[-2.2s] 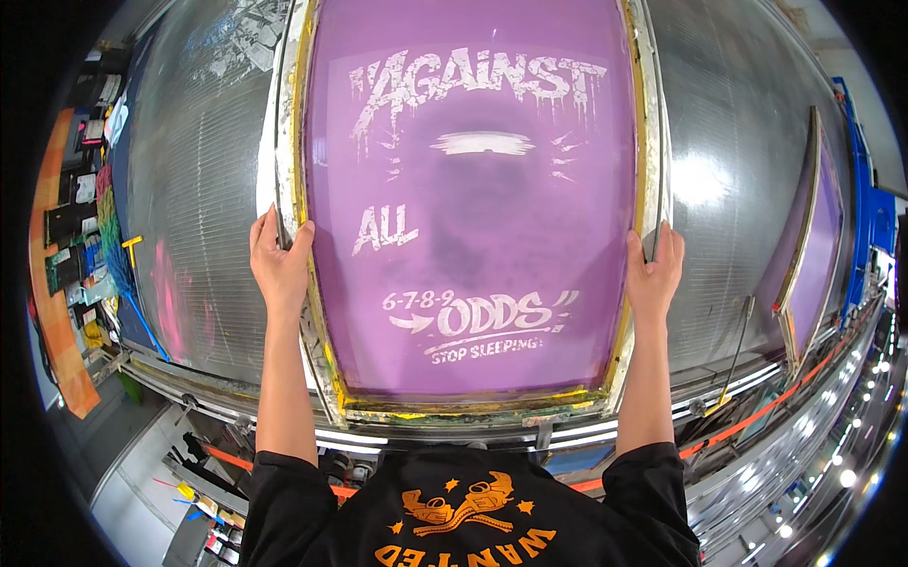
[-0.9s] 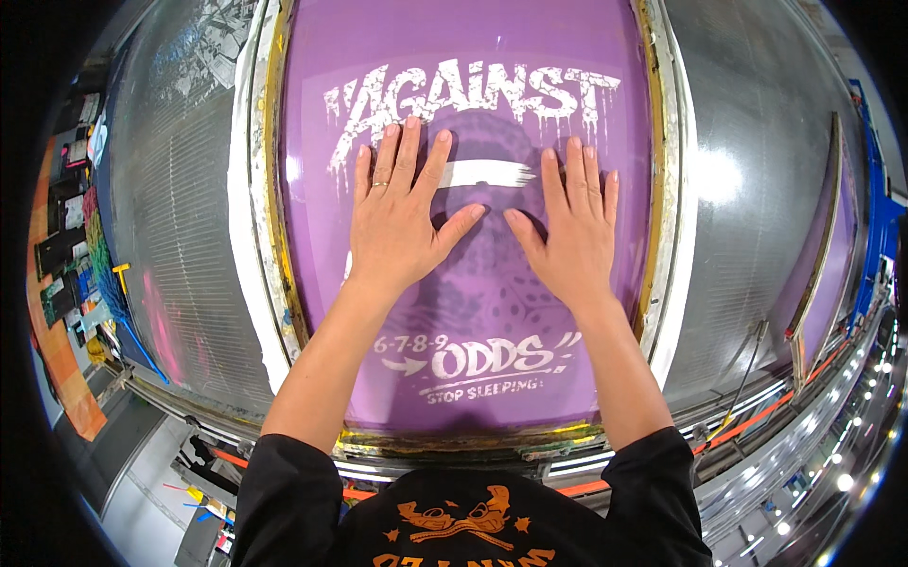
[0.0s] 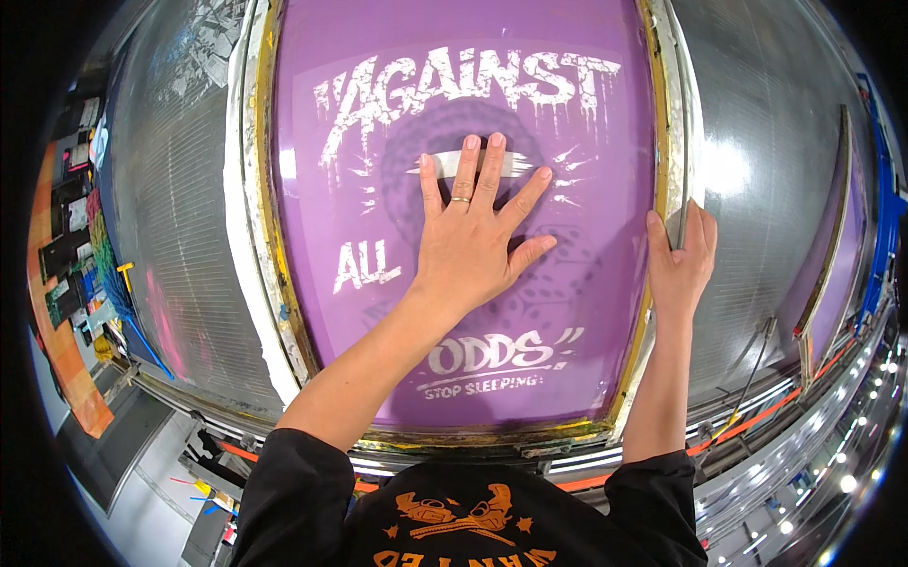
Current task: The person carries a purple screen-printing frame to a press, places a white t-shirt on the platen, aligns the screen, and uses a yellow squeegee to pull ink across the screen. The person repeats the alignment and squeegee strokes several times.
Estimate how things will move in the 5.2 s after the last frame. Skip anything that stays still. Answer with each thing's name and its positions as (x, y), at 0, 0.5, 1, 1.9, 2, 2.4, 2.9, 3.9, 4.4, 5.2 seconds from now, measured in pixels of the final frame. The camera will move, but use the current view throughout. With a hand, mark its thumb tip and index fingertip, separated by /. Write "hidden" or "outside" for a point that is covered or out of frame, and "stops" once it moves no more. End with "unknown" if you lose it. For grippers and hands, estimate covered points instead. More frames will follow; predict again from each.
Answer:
yellow T-handle socket wrench: (749, 386) (749, 386) (749, 386) (749, 386) (749, 386) (749, 386) (749, 386) (749, 386) (749, 382) (716, 404)
left hand: (551, 242)/(545, 174) (549, 242)/(542, 175) (552, 244)/(546, 174) (489, 243)/(467, 169) (489, 244)/(466, 170) (563, 252)/(553, 169) (560, 252)/(550, 173) (466, 263)/(451, 184) (475, 266)/(451, 179) (526, 269)/(514, 179)
right hand: (655, 219)/(689, 202) (654, 220)/(690, 203) (656, 216)/(690, 200) (665, 216)/(701, 203) (663, 216)/(700, 204) (658, 218)/(693, 204) (658, 223)/(693, 206) (670, 216)/(706, 190) (744, 375)/(761, 384) (692, 434)/(710, 413)

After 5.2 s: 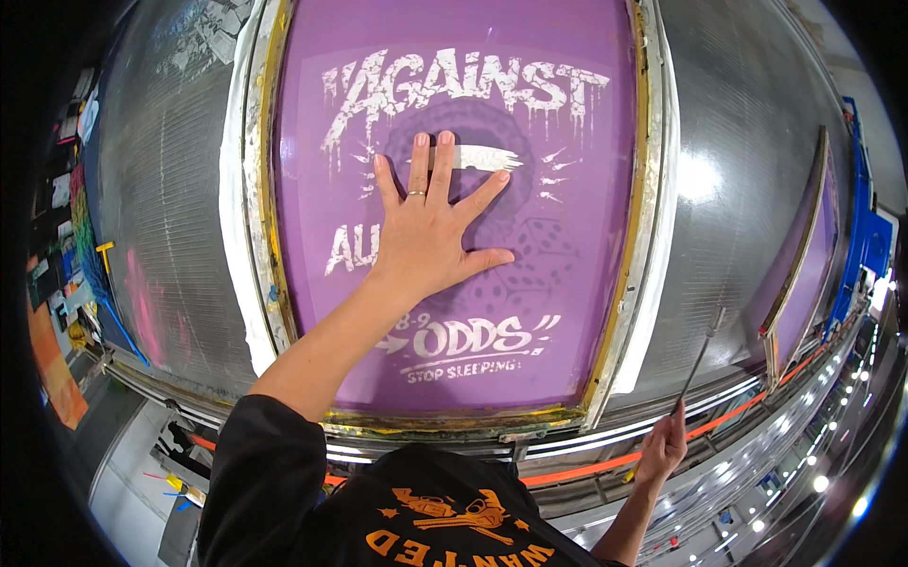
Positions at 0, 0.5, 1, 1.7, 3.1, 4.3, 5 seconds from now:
yellow T-handle socket wrench: (684, 394) (661, 399) (682, 395) (675, 382) (637, 327) (624, 324) (620, 333)
right hand: (662, 422)/(679, 403) (646, 423)/(659, 399) (665, 413)/(680, 395) (666, 400)/(669, 386) (616, 346)/(620, 369) (614, 336)/(620, 355) (613, 321)/(621, 339)

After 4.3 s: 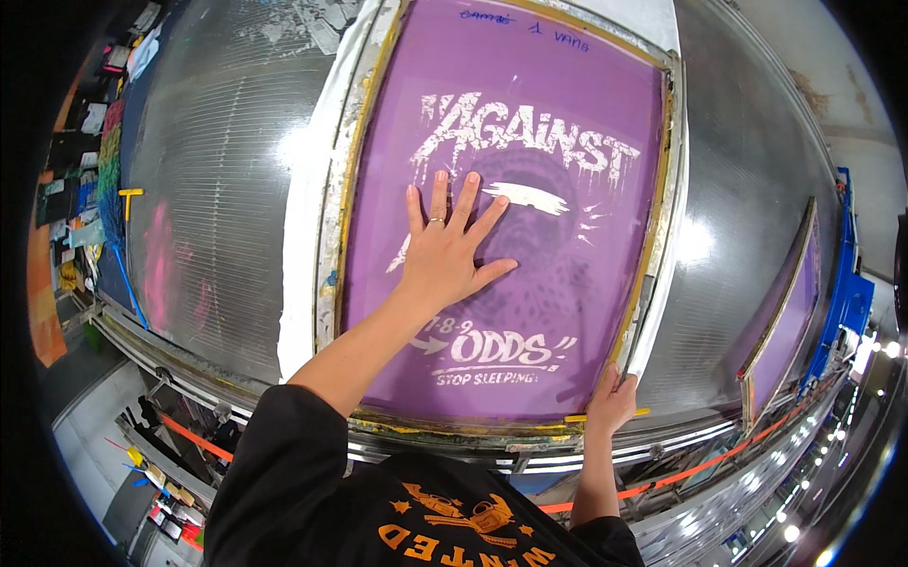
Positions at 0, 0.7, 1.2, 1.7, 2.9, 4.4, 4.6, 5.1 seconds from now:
purple screen-printing frame with 'Against All Odds' design: (508, 234) (499, 233) (514, 249) (520, 269) (505, 268) (505, 269) (510, 275) (519, 295)
yellow T-handle socket wrench: (624, 354) (624, 347) (622, 355) (604, 459) (603, 440) (625, 444) (623, 450) (628, 468)
left hand: (512, 264)/(503, 201) (473, 371)/(469, 322) (470, 354)/(465, 309) (467, 381)/(450, 354) (459, 390)/(450, 360) (461, 386)/(452, 358) (466, 390)/(454, 362) (483, 452)/(490, 432)
right hand: (613, 365)/(616, 384) (614, 352)/(618, 370) (619, 362)/(624, 357) (616, 469)/(615, 462) (605, 444)/(607, 437) (625, 458)/(624, 453) (613, 469)/(612, 460) (616, 483)/(617, 471)

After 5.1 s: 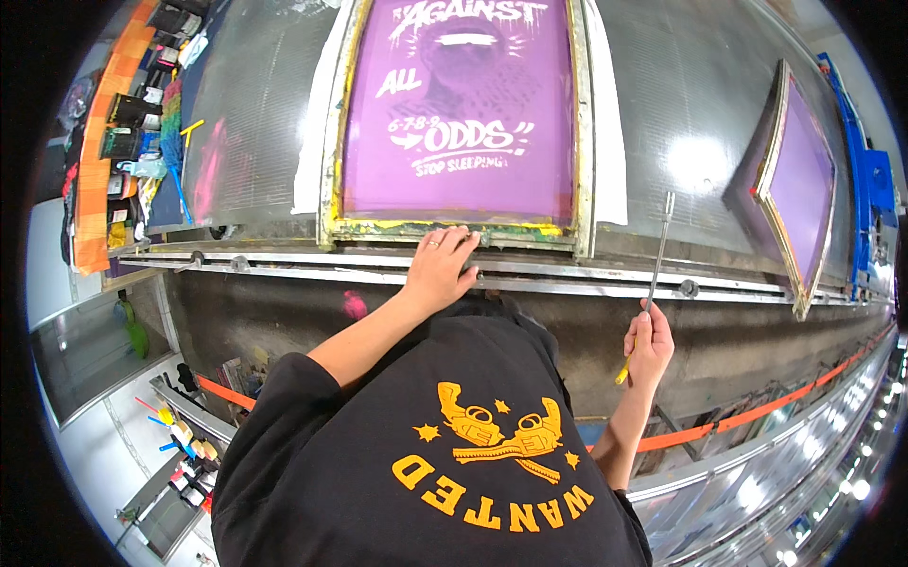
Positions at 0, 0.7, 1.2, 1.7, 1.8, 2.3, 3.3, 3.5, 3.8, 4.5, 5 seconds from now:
purple screen-printing frame with 'Against All Odds' design: (461, 77) (462, 71) (456, 61) (456, 70) (454, 75) (453, 89) (407, 98) (421, 99) (445, 89) (455, 86) (442, 93)
yellow T-handle socket wrench: (653, 291) (675, 272) (677, 341) (676, 279) (655, 294) (546, 293) (477, 258) (480, 248) (483, 253) (459, 239) (472, 242)
left hand: (475, 269)/(476, 235) (524, 83)/(510, 47) (524, 83)/(510, 48) (508, 143)/(501, 105) (488, 172)/(485, 141) (448, 243)/(433, 213) (447, 245)/(441, 218) (446, 245)/(445, 219) (447, 238)/(439, 210) (479, 249)/(469, 221) (480, 253)/(468, 221)
right hand: (644, 314)/(642, 301) (687, 345)/(678, 302) (694, 397)/(705, 390) (707, 342)/(709, 333) (691, 342)/(693, 332) (594, 317)/(595, 306) (489, 253)/(515, 240) (511, 209)/(505, 201) (497, 215)/(486, 189) (457, 210)/(452, 174) (482, 196)/(457, 178)

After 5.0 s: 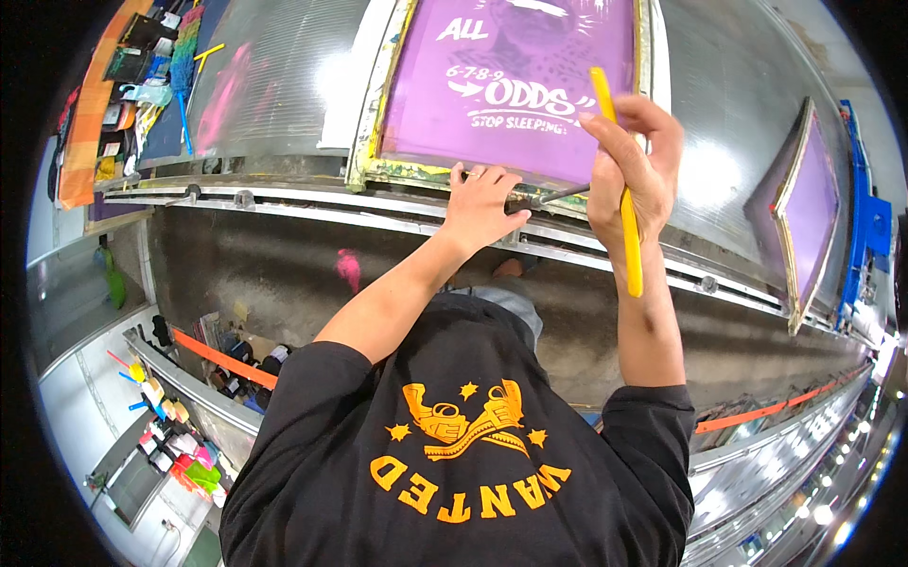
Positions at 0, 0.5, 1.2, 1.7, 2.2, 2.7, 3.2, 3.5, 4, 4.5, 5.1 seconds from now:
yellow T-handle socket wrench: (585, 189) (577, 197) (527, 198) (545, 204) (562, 208) (597, 194) (578, 193) (565, 193) (540, 194) (569, 195) (586, 180)
left hand: (525, 215)/(517, 181) (529, 213)/(521, 180) (522, 233)/(514, 160) (522, 229)/(516, 165) (521, 230)/(517, 169) (586, 208)/(590, 194) (594, 384)/(625, 332) (597, 406)/(650, 347) (540, 216)/(553, 170) (587, 204)/(579, 197) (589, 199)/(576, 194)
right hand: (602, 144)/(584, 119) (613, 178)/(625, 184) (594, 210)/(582, 193) (609, 218)/(595, 197) (597, 211)/(602, 206) (643, 179)/(603, 116) (622, 172)/(643, 206) (614, 186)/(633, 189) (577, 191)/(619, 219) (609, 198)/(607, 145) (597, 158)/(600, 140)

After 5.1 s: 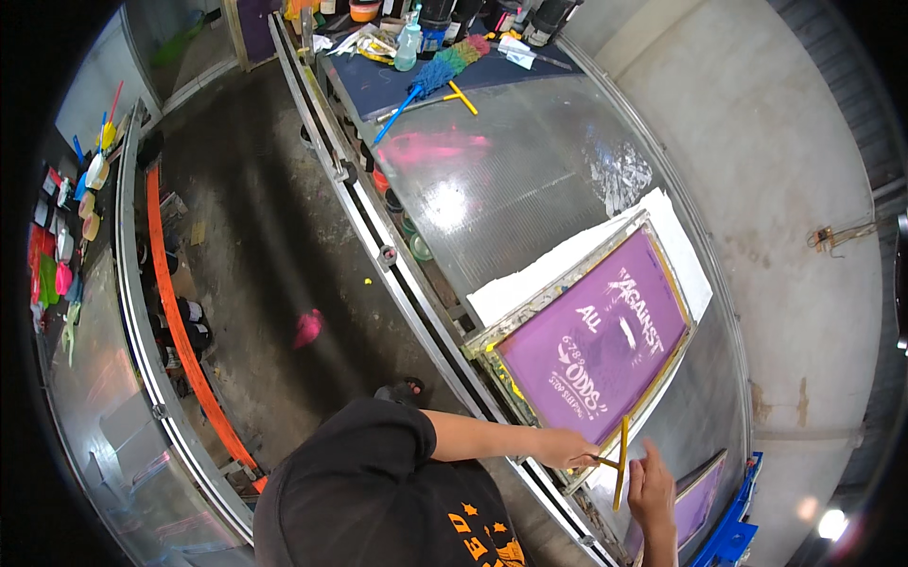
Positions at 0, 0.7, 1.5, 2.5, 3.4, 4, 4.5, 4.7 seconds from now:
yellow T-handle socket wrench: (596, 458) (591, 450) (580, 457) (583, 478) (591, 461) (593, 456) (636, 505) (624, 542)
left hand: (593, 468)/(583, 461) (583, 459)/(589, 457) (517, 387)/(514, 374) (383, 147)/(368, 147) (491, 356)/(513, 330) (477, 423)/(519, 386) (472, 420)/(516, 383) (469, 416)/(513, 381)
right hand: (633, 462)/(634, 454) (599, 443)/(611, 445) (626, 439)/(622, 439) (634, 481)/(647, 473) (599, 448)/(610, 461) (605, 435)/(604, 450) (658, 540)/(643, 532) (602, 565)/(598, 558)

